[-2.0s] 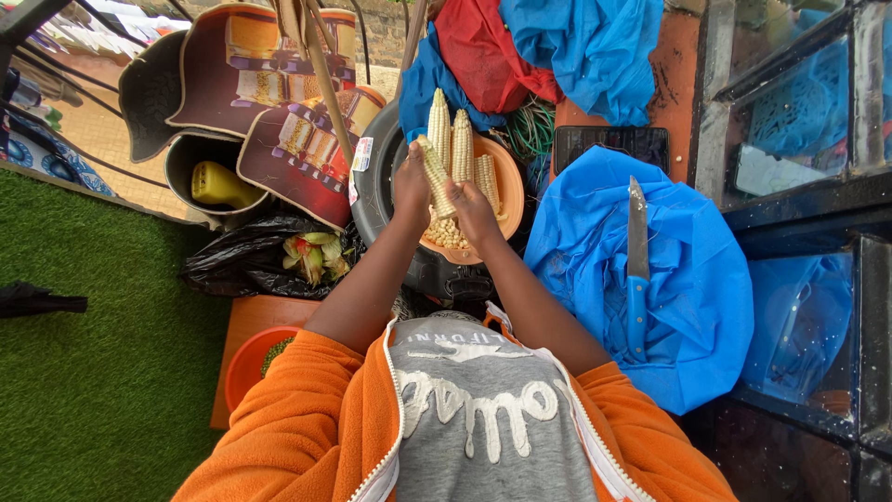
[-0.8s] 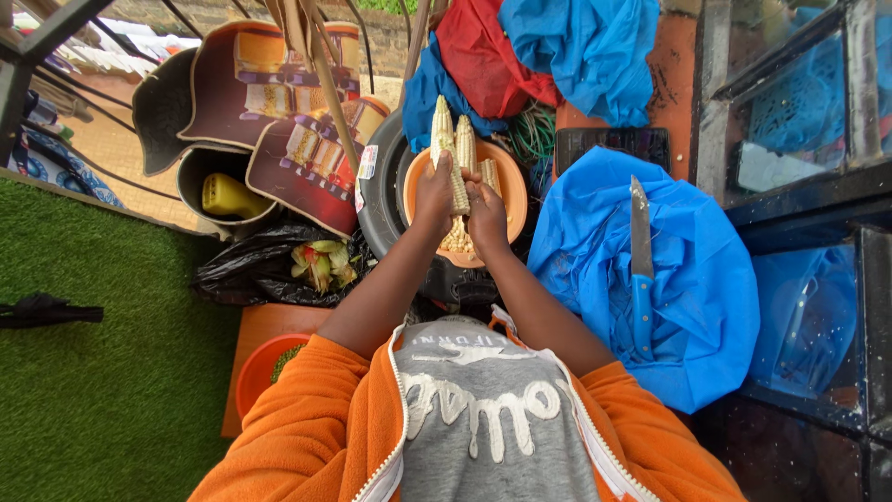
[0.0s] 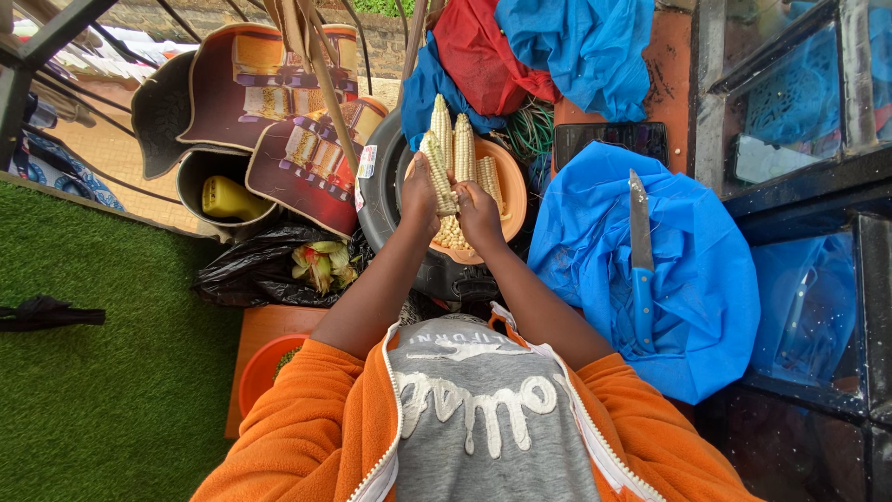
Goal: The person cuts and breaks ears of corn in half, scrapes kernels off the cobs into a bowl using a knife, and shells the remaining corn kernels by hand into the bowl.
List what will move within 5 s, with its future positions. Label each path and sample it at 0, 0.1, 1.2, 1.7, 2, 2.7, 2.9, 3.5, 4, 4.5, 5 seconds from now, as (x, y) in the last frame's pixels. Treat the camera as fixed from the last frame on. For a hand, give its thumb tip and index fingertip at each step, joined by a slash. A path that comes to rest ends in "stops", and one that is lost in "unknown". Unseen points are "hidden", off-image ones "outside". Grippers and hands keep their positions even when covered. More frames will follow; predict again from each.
partly shelled half corn cob: (438, 174) (439, 174) (448, 184) (457, 191) (456, 188) (464, 201) (469, 192) (463, 181) (457, 181) (456, 184) (460, 194)
left hand: (416, 155)/(439, 161) (416, 156)/(439, 161) (438, 164)/(453, 163) (445, 166)/(461, 169) (442, 163)/(461, 168) (454, 178)/(466, 180) (457, 173)/(468, 173) (454, 172)/(455, 167) (463, 182)/(453, 178) (470, 199)/(451, 173) (471, 229)/(452, 175)
right hand: (458, 187)/(453, 191) (459, 181)/(451, 186) (461, 177)/(459, 183) (461, 179)/(464, 189) (470, 177)/(470, 181) (471, 179)/(476, 176) (482, 175)/(481, 166) (472, 170)/(462, 168) (477, 173)/(467, 172) (468, 174)/(462, 179) (468, 187)/(462, 188)

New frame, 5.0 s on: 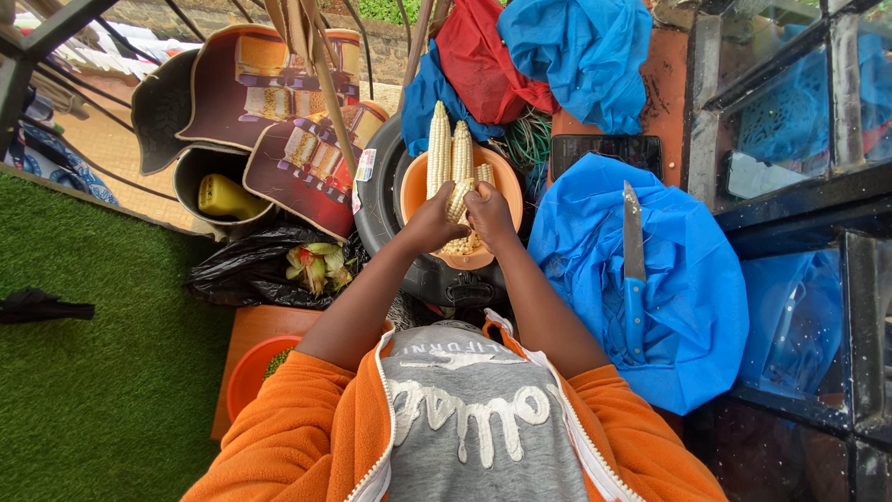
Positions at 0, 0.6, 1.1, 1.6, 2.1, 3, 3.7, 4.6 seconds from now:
partly shelled half corn cob: (459, 199) (453, 194) (456, 197) (452, 213) (445, 201) (439, 207) (439, 198) (420, 193)
left hand: (469, 234)/(451, 181) (463, 223)/(453, 177) (465, 226)/(460, 182) (445, 183)/(452, 178) (432, 178)/(446, 186) (428, 171)/(438, 171) (427, 169)/(444, 170) (396, 162)/(417, 160)
right hand: (467, 193)/(461, 193) (470, 185)/(464, 185) (469, 194)/(463, 187) (458, 190)/(455, 194) (460, 191)/(456, 191) (458, 195)/(451, 195) (463, 190)/(446, 193) (440, 199)/(433, 205)

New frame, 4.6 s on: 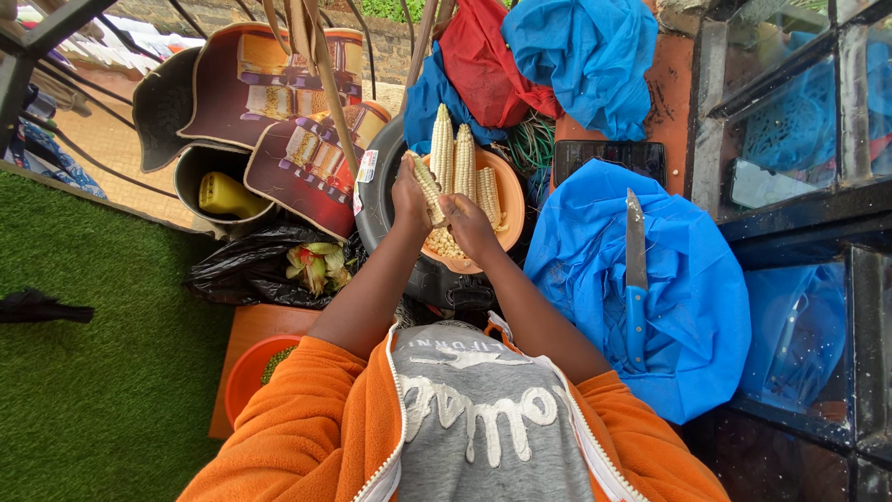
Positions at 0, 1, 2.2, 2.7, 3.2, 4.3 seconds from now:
partly shelled half corn cob: (428, 190) (439, 189) (472, 194) stops
left hand: (405, 157)/(426, 156) (419, 155)/(438, 152) (465, 197)/(465, 190) (466, 196)/(455, 179) (468, 199)/(457, 177) (464, 197)/(456, 185)
right hand: (448, 196)/(441, 202) (458, 193)/(449, 196) (486, 181)/(483, 183) (486, 180)/(473, 179) (484, 180)/(474, 184) (488, 179)/(482, 179)

